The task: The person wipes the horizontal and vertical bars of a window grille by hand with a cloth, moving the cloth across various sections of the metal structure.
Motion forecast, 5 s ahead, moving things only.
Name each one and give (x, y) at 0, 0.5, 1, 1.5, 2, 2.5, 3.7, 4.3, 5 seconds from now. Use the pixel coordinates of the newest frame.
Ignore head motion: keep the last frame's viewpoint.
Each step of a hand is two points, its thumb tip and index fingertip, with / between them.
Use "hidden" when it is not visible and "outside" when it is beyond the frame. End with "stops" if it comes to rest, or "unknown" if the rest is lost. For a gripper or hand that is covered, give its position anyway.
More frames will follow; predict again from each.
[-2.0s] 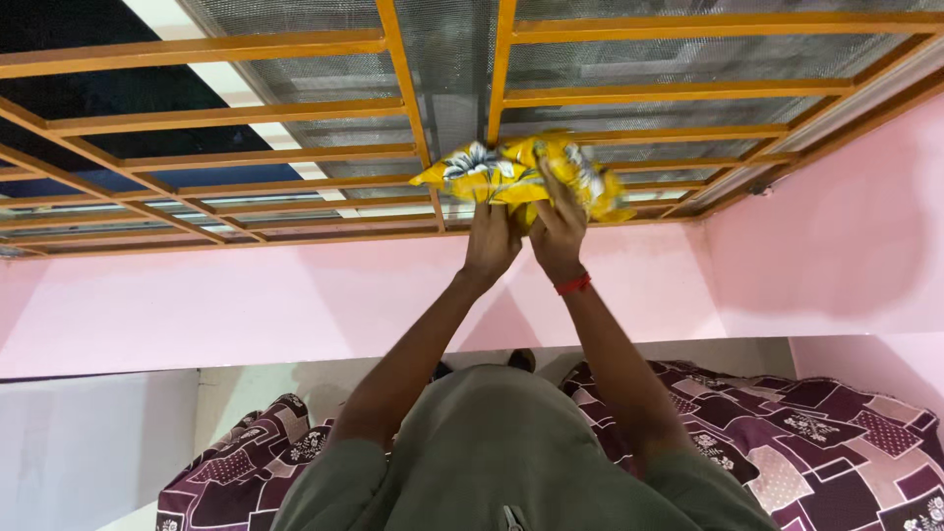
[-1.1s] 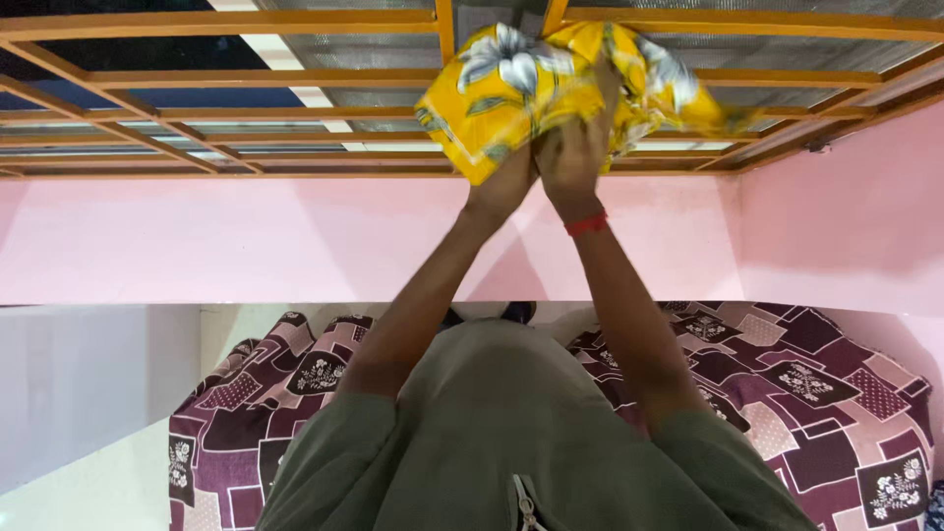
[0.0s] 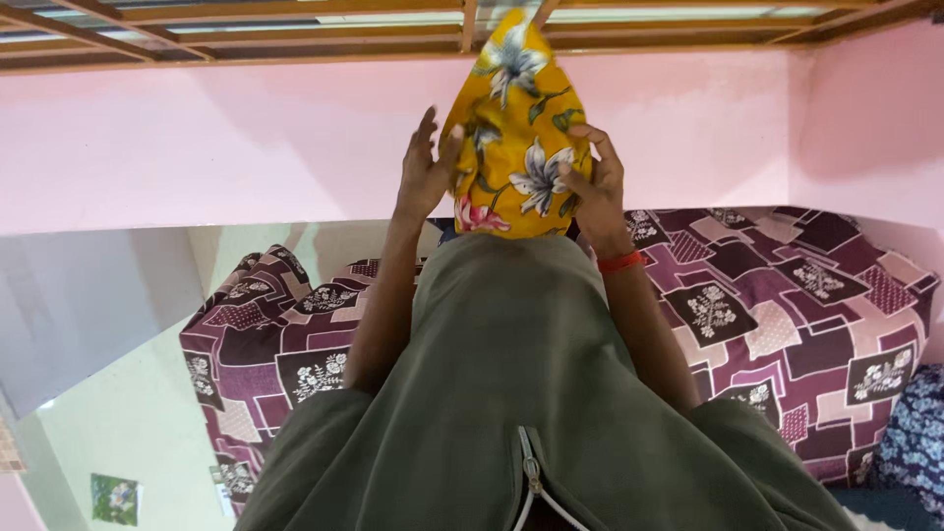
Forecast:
yellow floral cloth: (515, 136) (491, 180) (548, 171) (620, 156) (603, 152) (608, 170) (578, 118) (629, 163) (598, 92)
left hand: (459, 135)/(438, 111) (453, 170)/(455, 155) (478, 199)/(484, 165) (538, 191)/(543, 170) (602, 190)/(581, 161) (569, 219)/(565, 204) (539, 147)/(542, 144) (543, 175)/(548, 159) (520, 70)/(536, 42)
right hand: (557, 166)/(570, 128) (525, 203)/(581, 176) (568, 208)/(583, 186) (645, 205)/(651, 179) (691, 169)/(703, 130) (697, 168)/(666, 148) (652, 158)/(670, 107) (679, 193)/(706, 178) (657, 71)/(687, 43)

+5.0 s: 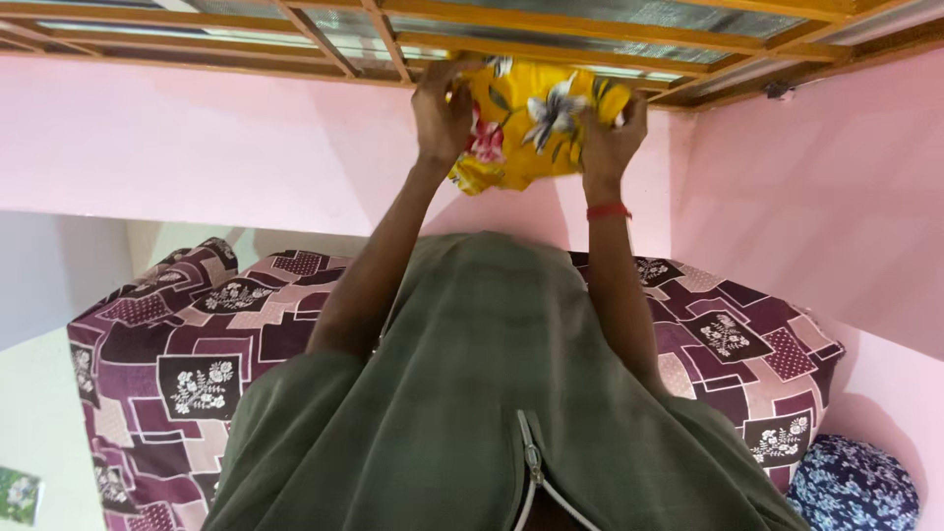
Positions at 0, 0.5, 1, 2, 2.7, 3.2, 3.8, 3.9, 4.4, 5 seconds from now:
yellow floral cloth: (531, 121) (509, 127) (492, 163) (546, 157) (534, 151) (497, 146) (551, 134) (553, 145) (527, 170) (507, 159)
left hand: (458, 90)/(473, 65) (453, 113)/(440, 94) (429, 132)/(431, 140) (472, 181)/(476, 173) (484, 208)/(490, 177) (519, 187)/(518, 157) (632, 306)/(640, 194) (631, 340)/(664, 240) (468, 184)/(476, 186) (407, 171)/(457, 181)
right hand: (586, 109)/(613, 88) (553, 110)/(611, 80) (542, 170)/(560, 151) (583, 196)/(588, 156) (562, 206)/(609, 129) (524, 230)/(548, 137) (605, 188)/(599, 152) (613, 185)/(604, 150) (627, 185)/(606, 158) (582, 152)/(572, 131)

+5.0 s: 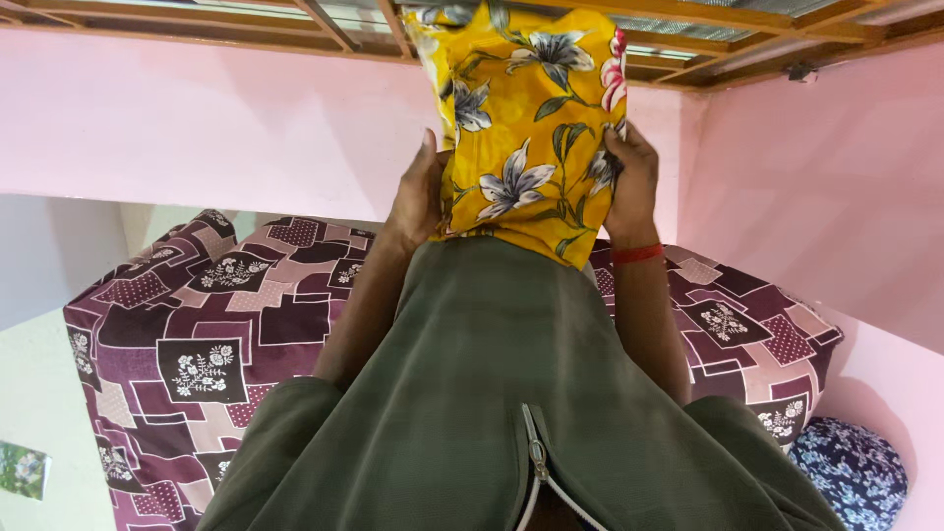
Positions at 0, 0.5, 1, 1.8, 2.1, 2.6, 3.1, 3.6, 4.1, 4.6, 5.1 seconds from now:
yellow floral cloth: (528, 136) (540, 161) (596, 169) (500, 166) (586, 154) (515, 148) (512, 104) (499, 86) (598, 102) (487, 84) (611, 108)
left hand: (424, 145)/(474, 158) (498, 171)/(505, 178) (501, 214)/(499, 153) (439, 112)/(457, 110) (455, 114)/(461, 97) (497, 144)/(501, 132) (465, 85)/(463, 68) (491, 88)/(484, 34) (573, 97)/(603, 50) (457, 68)/(472, 26) (597, 104)/(619, 65)
right hand: (607, 130)/(597, 108) (596, 164)/(587, 161) (669, 188)/(657, 163) (576, 158)/(586, 128) (629, 155)/(662, 106) (531, 147)/(552, 103) (559, 94)/(599, 65) (511, 92)/(526, 54) (598, 107)/(621, 56) (507, 75)/(495, 36) (633, 97)/(637, 64)

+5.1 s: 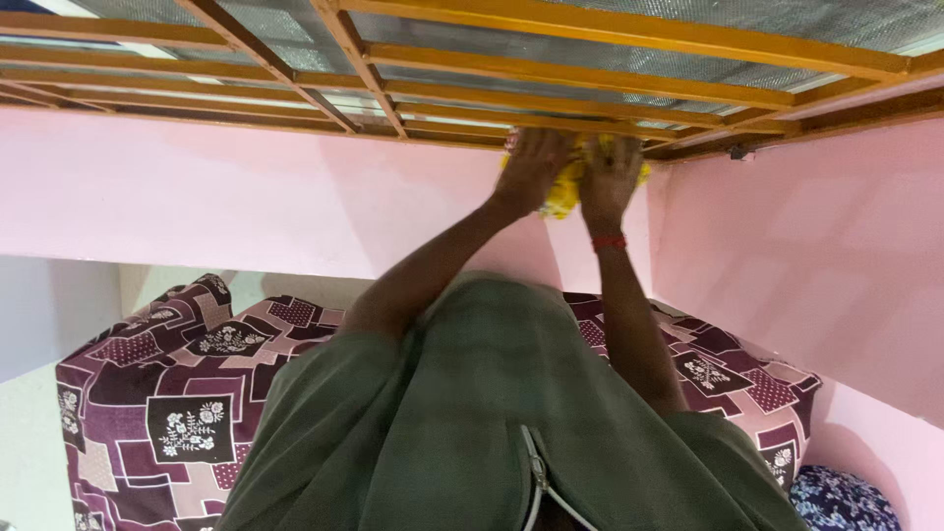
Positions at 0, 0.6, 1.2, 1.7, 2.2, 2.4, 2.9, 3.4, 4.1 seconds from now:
yellow floral cloth: (571, 170) (462, 154) (482, 208) (460, 178) (551, 179) (511, 178) (495, 174) (490, 176) (473, 176)
left hand: (558, 167)/(574, 134) (434, 153)/(444, 117) (447, 203)/(444, 194) (447, 164)/(445, 124) (540, 163)/(545, 122) (500, 176)/(499, 127) (485, 170)/(482, 133) (475, 181)/(473, 131) (435, 187)/(413, 144)
right hand: (590, 159)/(591, 132) (479, 152)/(473, 117) (526, 202)/(550, 178) (465, 181)/(464, 147) (554, 173)/(573, 135) (517, 169)/(531, 133) (511, 176)/(514, 137) (505, 171)/(502, 136) (509, 188)/(513, 159)

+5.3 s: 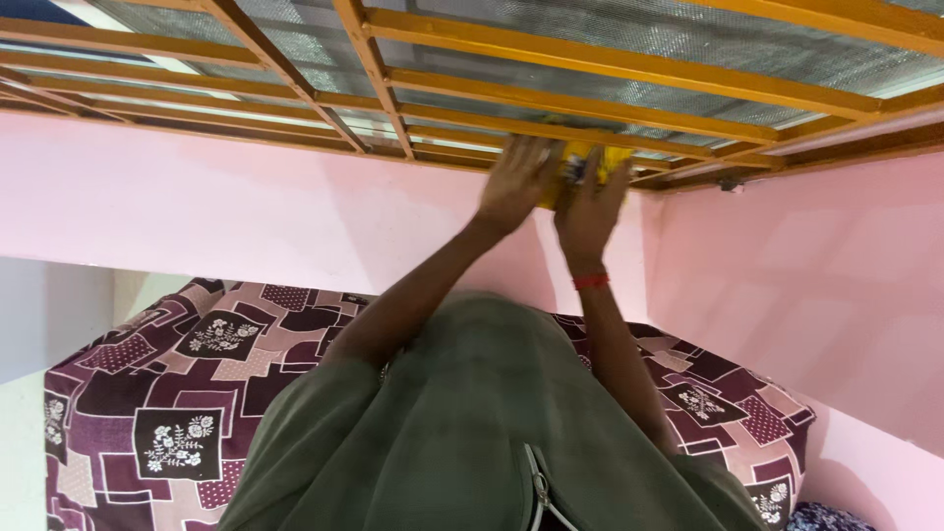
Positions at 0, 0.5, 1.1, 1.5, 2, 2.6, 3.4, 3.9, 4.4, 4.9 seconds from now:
yellow floral cloth: (568, 167) (512, 163) (537, 157) (504, 162) (610, 181) (526, 130) (551, 148) (620, 168) (610, 186) (548, 120)
left hand: (542, 175)/(559, 139) (480, 173)/(497, 129) (501, 179)/(535, 146) (474, 183)/(502, 138) (576, 193)/(609, 153) (494, 155)/(513, 107) (522, 157)/(542, 109) (586, 180)/(609, 141) (583, 216)/(608, 160) (522, 135)/(538, 87)
right hand: (570, 182)/(604, 150) (536, 185)/(529, 153) (545, 173)/(561, 143) (531, 182)/(523, 147) (629, 195)/(650, 162) (532, 148)/(547, 101) (557, 159)/(581, 121) (643, 162)/(666, 141) (623, 215)/(631, 182) (532, 147)/(557, 94)

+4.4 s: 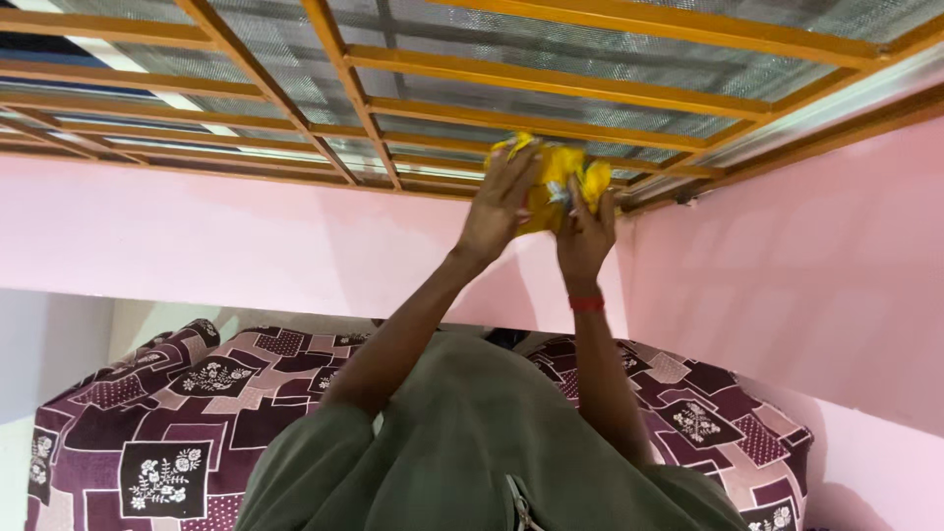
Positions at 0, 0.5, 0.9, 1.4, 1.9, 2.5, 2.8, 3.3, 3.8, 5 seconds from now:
yellow floral cloth: (550, 183) (472, 121) (616, 153) (485, 138) (634, 173) (518, 128) (487, 117) (679, 157) (474, 119) (420, 132)
left hand: (526, 213)/(540, 157) (452, 138)/(457, 90) (617, 174)/(634, 129) (456, 159)/(472, 116) (608, 197)/(639, 149) (495, 164)/(498, 140) (491, 110)/(486, 69) (702, 176)/(739, 135) (443, 133)/(443, 93) (400, 156)/(362, 126)
right hand: (570, 211)/(574, 178) (460, 149)/(473, 95) (634, 152)/(666, 115) (495, 161)/(487, 117) (636, 185)/(653, 150) (563, 170)/(560, 136) (519, 120)/(506, 90) (713, 160)/(755, 140) (496, 139)/(487, 105) (444, 124)/(438, 118)

